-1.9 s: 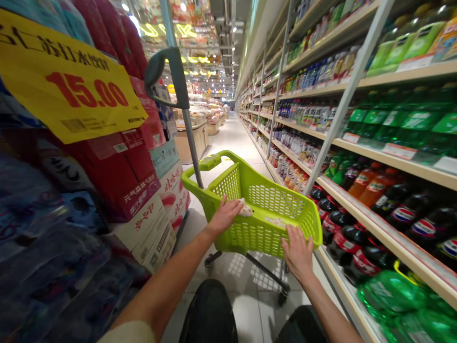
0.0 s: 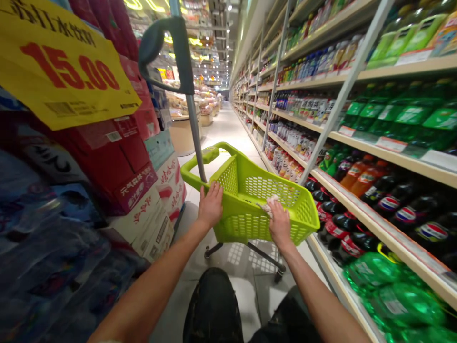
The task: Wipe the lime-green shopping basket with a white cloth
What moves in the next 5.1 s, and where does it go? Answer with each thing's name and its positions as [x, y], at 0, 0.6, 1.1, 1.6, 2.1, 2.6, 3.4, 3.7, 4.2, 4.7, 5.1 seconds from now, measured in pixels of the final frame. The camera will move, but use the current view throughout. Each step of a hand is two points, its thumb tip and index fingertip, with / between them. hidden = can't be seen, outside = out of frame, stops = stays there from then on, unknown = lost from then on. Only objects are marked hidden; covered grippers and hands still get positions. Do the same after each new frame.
lime-green wheeled shopping basket: [248, 200] [252, 200] [250, 196] [245, 192] [251, 195] [256, 198] stops
white cloth: [271, 205] [308, 212] [306, 213] [291, 210] [293, 211] [275, 206] [256, 197] [271, 203] [277, 207] [288, 209] [301, 211]
left hand: [221, 203]/[225, 188] [243, 211]/[246, 197] [247, 209]/[249, 199] [252, 210]/[253, 200] [255, 214]/[259, 201] [244, 211]/[247, 197] [225, 203]/[224, 185] [236, 210]/[240, 194] [252, 216]/[255, 200] [266, 221]/[268, 204] [272, 224]/[275, 207]
right hand: [271, 216]/[265, 201] [305, 225]/[300, 210] [307, 224]/[305, 209] [301, 228]/[292, 210] [304, 232]/[295, 212] [285, 226]/[276, 205] [262, 213]/[252, 195] [272, 216]/[262, 198] [281, 221]/[272, 204] [297, 224]/[287, 208] [309, 226]/[300, 211]

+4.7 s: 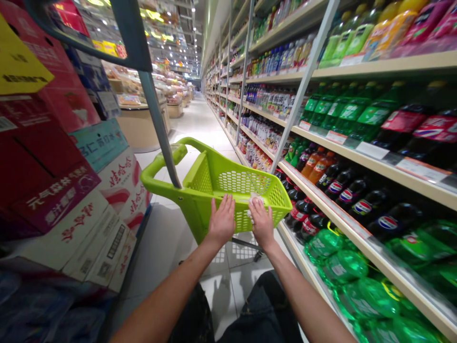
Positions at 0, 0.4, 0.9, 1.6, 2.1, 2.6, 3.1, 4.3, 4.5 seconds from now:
white cloth: [254, 203] [266, 203] [279, 205] [253, 201] [225, 197] [175, 195] [183, 213] [217, 194] [224, 210]
left hand: [231, 218]/[234, 200] [238, 220]/[241, 203] [237, 222]/[240, 203] [231, 219]/[234, 202] [208, 216]/[211, 199] [171, 203]/[172, 184] [161, 230]/[163, 208] [198, 219]/[203, 200] [204, 221]/[210, 202]
right hand: [262, 216]/[253, 202] [273, 217]/[265, 203] [285, 220]/[278, 205] [263, 215]/[255, 200] [237, 214]/[227, 195] [184, 202]/[168, 189] [189, 224]/[177, 220] [218, 211]/[210, 205] [223, 219]/[216, 215]

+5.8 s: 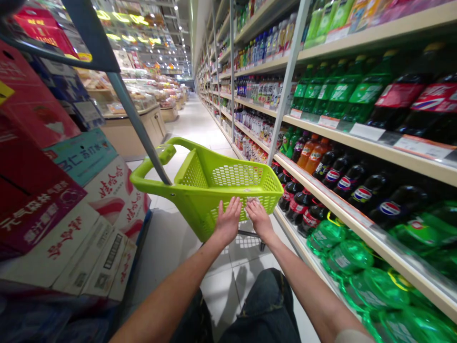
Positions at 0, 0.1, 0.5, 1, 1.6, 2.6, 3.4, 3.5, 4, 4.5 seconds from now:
white cloth: [251, 202] [253, 210] [260, 204] [270, 208] [278, 201] [245, 201] [227, 204] [226, 210] [214, 207] [199, 205]
left hand: [234, 218]/[242, 204] [236, 219]/[243, 204] [244, 217]/[251, 203] [253, 217]/[261, 203] [248, 217]/[256, 203] [220, 216]/[226, 202] [205, 221]/[211, 205] [201, 222]/[207, 205] [191, 223]/[197, 206] [175, 226]/[181, 206]
right hand: [252, 214]/[244, 208] [253, 219]/[246, 214] [261, 215]/[253, 208] [273, 216]/[263, 209] [282, 217]/[271, 206] [249, 217]/[238, 210] [228, 215]/[221, 212] [228, 220]/[219, 217] [216, 217]/[208, 216] [201, 218]/[192, 216]

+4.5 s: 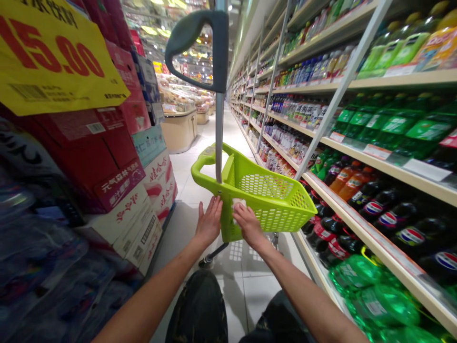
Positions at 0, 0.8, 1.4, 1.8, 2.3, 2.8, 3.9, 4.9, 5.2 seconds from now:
lime-green wheeled shopping basket: [253, 194] [254, 195] [252, 196] [252, 195] [250, 194] [248, 190] [254, 192] [259, 195] [265, 195]
white cloth: [238, 205] [220, 200] [265, 195] [270, 197] [289, 201] [308, 207] [257, 180] [233, 203] [225, 183]
left hand: [216, 218]/[222, 202] [199, 214]/[203, 195] [223, 202]/[228, 184] [233, 202]/[240, 188] [241, 205]/[248, 192] [246, 208]/[251, 194] [207, 192]/[209, 174] [212, 193]/[218, 178] [217, 190]/[221, 180]
right hand: [238, 217]/[230, 213] [216, 214]/[212, 211] [262, 203]/[254, 192] [267, 205]/[260, 194] [288, 212]/[280, 200] [308, 216]/[302, 204] [260, 194]/[255, 178] [238, 215]/[228, 206] [232, 194]/[222, 180]

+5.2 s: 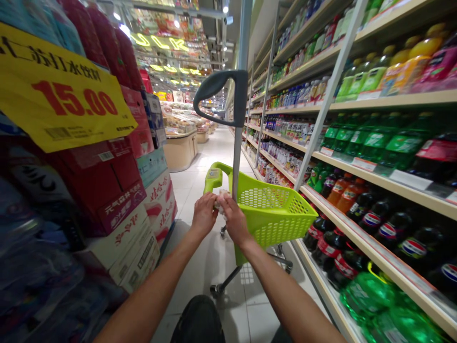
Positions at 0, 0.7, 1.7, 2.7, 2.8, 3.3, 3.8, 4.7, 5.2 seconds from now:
lime-green wheeled shopping basket: [261, 212] [256, 208] [258, 213] [256, 215] [256, 215] [255, 218] [255, 218] [259, 216] [250, 211]
white cloth: [221, 201] [253, 219] [282, 222] [276, 207] [281, 210] [224, 196] [224, 195] [236, 196] [224, 186]
left hand: [214, 209]/[218, 198] [237, 218]/[238, 203] [254, 217]/[248, 201] [275, 213]/[274, 196] [285, 220]/[283, 203] [226, 204]/[230, 196] [219, 203]/[223, 194] [230, 202]/[236, 193] [222, 192]/[226, 184]
right hand: [228, 211]/[218, 199] [264, 233]/[252, 214] [291, 236]/[278, 216] [282, 211]/[285, 190] [293, 206]/[295, 188] [290, 211]/[289, 201] [285, 218]/[285, 207] [286, 220]/[285, 208] [283, 211]/[283, 202]

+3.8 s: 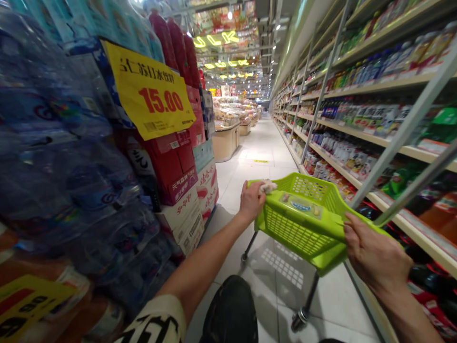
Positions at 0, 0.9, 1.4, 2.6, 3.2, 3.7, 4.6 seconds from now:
lime-green wheeled shopping basket: [301, 217] [308, 217] [295, 209] [296, 205] [298, 204] [297, 203] [301, 199]
white cloth: [268, 187] [281, 190] [268, 178] [318, 199] [338, 204] [338, 204] [318, 187]
left hand: [261, 194]/[266, 186] [274, 195]/[281, 187] [265, 184]/[270, 177] [307, 206]/[317, 197] [323, 212]/[334, 200] [327, 213]/[337, 204] [305, 195]/[315, 187]
right hand: [346, 227]/[347, 213] [347, 229]/[346, 214] [342, 218]/[344, 206] [347, 216]/[348, 201] [373, 223]/[379, 204] [382, 229]/[389, 210] [357, 210]/[352, 204]

